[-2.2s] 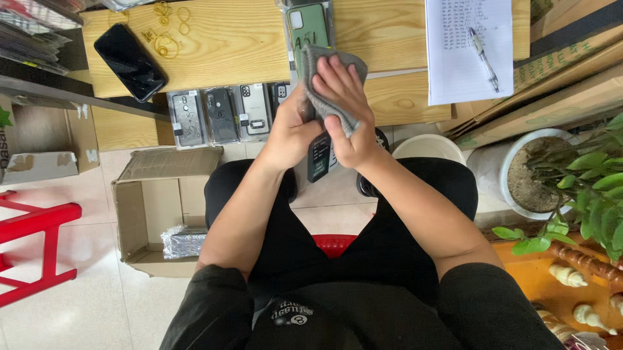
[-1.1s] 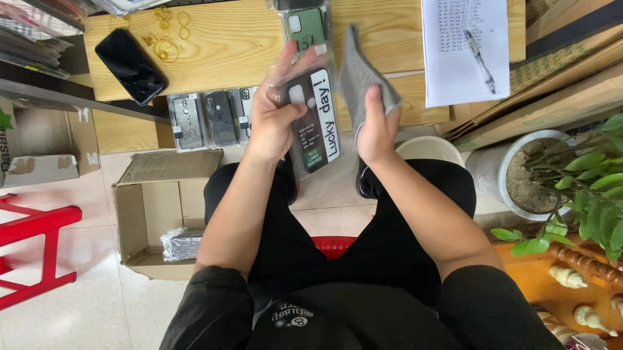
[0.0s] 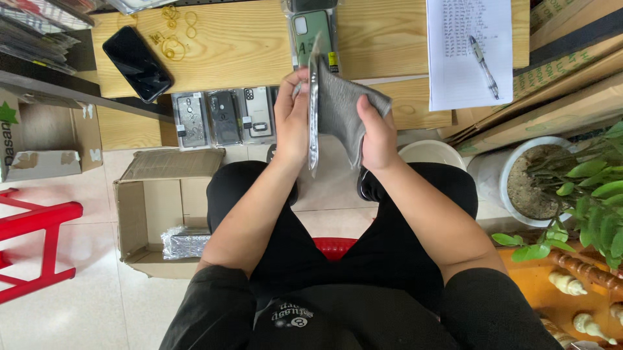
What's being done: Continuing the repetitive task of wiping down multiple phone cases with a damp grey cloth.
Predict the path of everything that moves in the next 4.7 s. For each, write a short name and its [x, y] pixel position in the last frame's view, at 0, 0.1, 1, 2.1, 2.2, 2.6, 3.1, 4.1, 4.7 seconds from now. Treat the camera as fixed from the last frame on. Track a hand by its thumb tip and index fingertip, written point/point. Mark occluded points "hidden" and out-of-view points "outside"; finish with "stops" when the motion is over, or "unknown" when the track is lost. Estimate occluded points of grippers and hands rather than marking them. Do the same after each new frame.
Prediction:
grey cloth: [345, 109] [344, 104] [362, 73] [347, 85] [352, 95] [359, 92] [331, 98] [360, 92] [345, 68]
bagged black "Lucky day!" phone case: [313, 112] [321, 107] [336, 134] hidden hidden [333, 110] [333, 111] [334, 113] [326, 110]
left hand: [301, 88]/[309, 73] [292, 79]/[326, 67] [337, 120]/[344, 76] [327, 125]/[337, 117] [327, 128]/[338, 118] [329, 127]/[345, 91] [341, 116]/[344, 81] [335, 118]/[343, 91] [331, 100]/[340, 79]
right hand: [353, 105]/[344, 91] [343, 115]/[339, 91] [334, 116]/[338, 71] [331, 131]/[322, 90] [313, 147]/[302, 109] [373, 86]/[358, 64] [332, 147]/[319, 103] [368, 90]/[360, 64] [332, 104]/[339, 64]

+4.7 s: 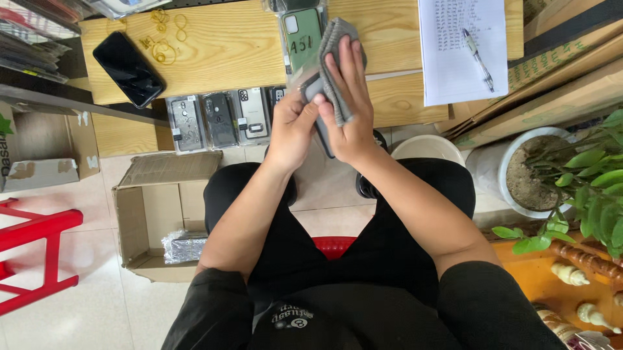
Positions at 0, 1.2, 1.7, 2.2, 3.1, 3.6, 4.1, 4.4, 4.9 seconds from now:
grey cloth: [337, 66] [322, 77] [325, 86] [289, 143] [322, 89] [296, 134] [324, 139] [345, 81] [329, 97]
bagged black "Lucky day!" phone case: [319, 109] [318, 131] [312, 97] [265, 74] [315, 95] [282, 78] [265, 68] [325, 113] [321, 92]
left hand: [323, 99]/[332, 78] [298, 87]/[321, 75] [293, 99]/[317, 80] [235, 77]/[229, 34] [281, 101]/[314, 86] [254, 81]/[261, 45] [241, 73]/[235, 33] [319, 105]/[328, 72] [277, 92]/[305, 61]
right hand: [325, 103]/[331, 62] [307, 134]/[296, 85] [304, 142]/[301, 94] [285, 186]/[270, 161] [309, 151]/[293, 102] [302, 179]/[277, 159] [347, 125]/[357, 147] [356, 126]/[333, 83] [317, 146]/[297, 111]

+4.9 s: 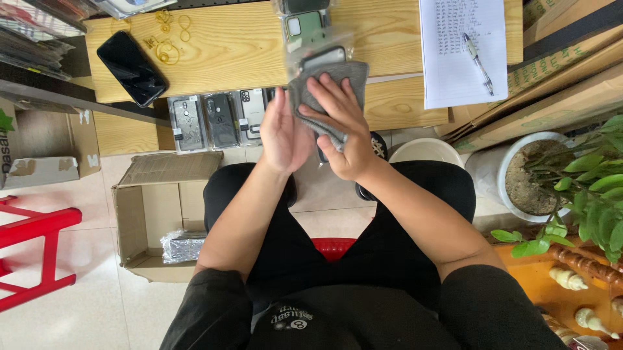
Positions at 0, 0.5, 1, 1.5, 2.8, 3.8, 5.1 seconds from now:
grey cloth: [331, 97] [309, 120] [325, 128] [367, 84] [328, 109] [329, 108] [350, 72]
bagged black "Lucky day!" phone case: [323, 92] [268, 65] [242, 58] [286, 68] [269, 72] [273, 72] [342, 131]
left hand: [280, 93]/[307, 62] [236, 67]/[242, 37] [198, 68]/[208, 40] [306, 87]/[300, 77] [296, 87]/[287, 77] [297, 86]/[289, 75] [328, 114]/[355, 98]
right hand: [319, 146]/[299, 111] [301, 165]/[284, 145] [350, 116]/[339, 126] [392, 84]/[377, 69] [323, 107]/[311, 107] [330, 98]/[321, 93] [338, 113]/[332, 63]

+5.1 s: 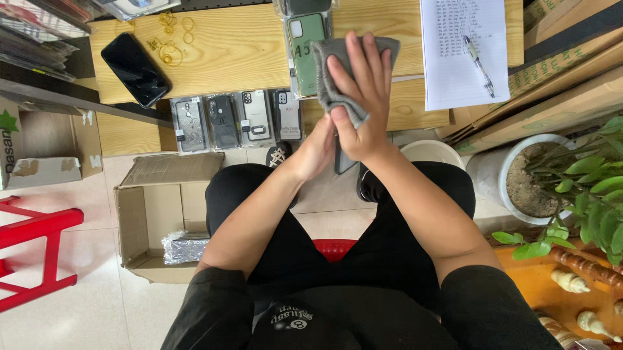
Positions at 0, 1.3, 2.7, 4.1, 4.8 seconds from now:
grey cloth: [350, 73] [347, 72] [371, 101] [296, 120] [360, 86]
bagged black "Lucky day!" phone case: [343, 131] [324, 110] [322, 108] [289, 84] [313, 108]
left hand: [329, 114]/[356, 99] [322, 127]/[329, 93] [314, 101]/[296, 62] [249, 73]/[300, 59] [306, 97]/[307, 50]
right hand: [339, 113]/[332, 64] [340, 107]/[351, 58] [381, 71]/[376, 61] [281, 172]/[266, 138] [368, 118]/[353, 69]

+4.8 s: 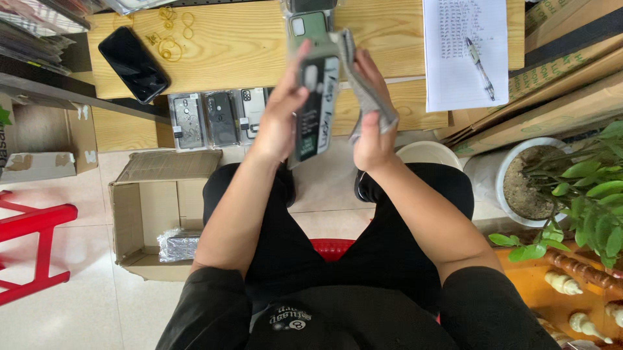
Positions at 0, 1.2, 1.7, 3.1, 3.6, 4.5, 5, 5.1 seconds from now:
grey cloth: [364, 86] [285, 143] [349, 109] [399, 63] [402, 61] [407, 61] [402, 57] [404, 56]
bagged black "Lucky day!" phone case: [315, 107] [263, 71] [267, 74] [322, 48] [315, 41] stops
bagged navy-edged clear A51 phone case: [285, 116] [285, 116] [285, 116] [285, 116] [285, 116] [286, 106] [304, 103] [323, 105]
left hand: [308, 95]/[310, 48] [221, 52]/[206, 22] [256, 81]/[220, 22] [298, 32]/[286, 26] [285, 29]/[277, 30] [288, 126]/[288, 146] [311, 123]/[304, 126] [333, 127]/[322, 125]
right hand: [372, 118]/[357, 68] [291, 180]/[274, 166] [383, 94]/[371, 98] [435, 43]/[431, 50] [442, 40]/[442, 44] [454, 33]/[438, 20] [443, 30]/[438, 30] [444, 29]/[441, 27]

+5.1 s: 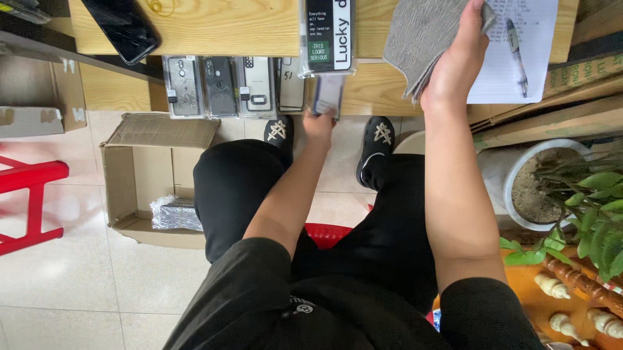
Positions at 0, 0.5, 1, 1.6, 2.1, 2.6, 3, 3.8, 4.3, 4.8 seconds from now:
grey cloth: [426, 39] [456, 14] [405, 69] [373, 39] [316, 93] [324, 134] [399, 77] [349, 91] [384, 60] [347, 81]
bagged navy-edged clear A51 phone case: [327, 92] [384, 47] [369, 25] [343, 93] [307, 38] [255, 20] [333, 67] [275, 36] [338, 86] [290, 56]
left hand: [336, 110]/[325, 106] [380, 120]/[350, 105] [364, 110]/[360, 54] [335, 85]/[369, 67] [273, 59]/[303, 28] [232, 34]/outside [336, 90]/[340, 63] [261, 48]/[250, 20] [348, 97]/[341, 37] [291, 63]/[263, 5]
right hand: [480, 11]/[473, 7] outside [383, 39]/[375, 50] [345, 112]/[346, 40] [290, 158]/[278, 108] [338, 132]/[303, 117] [428, 109]/[403, 43] [343, 85]/[335, 85] [372, 98]/[381, 39] [338, 97]/[327, 85]

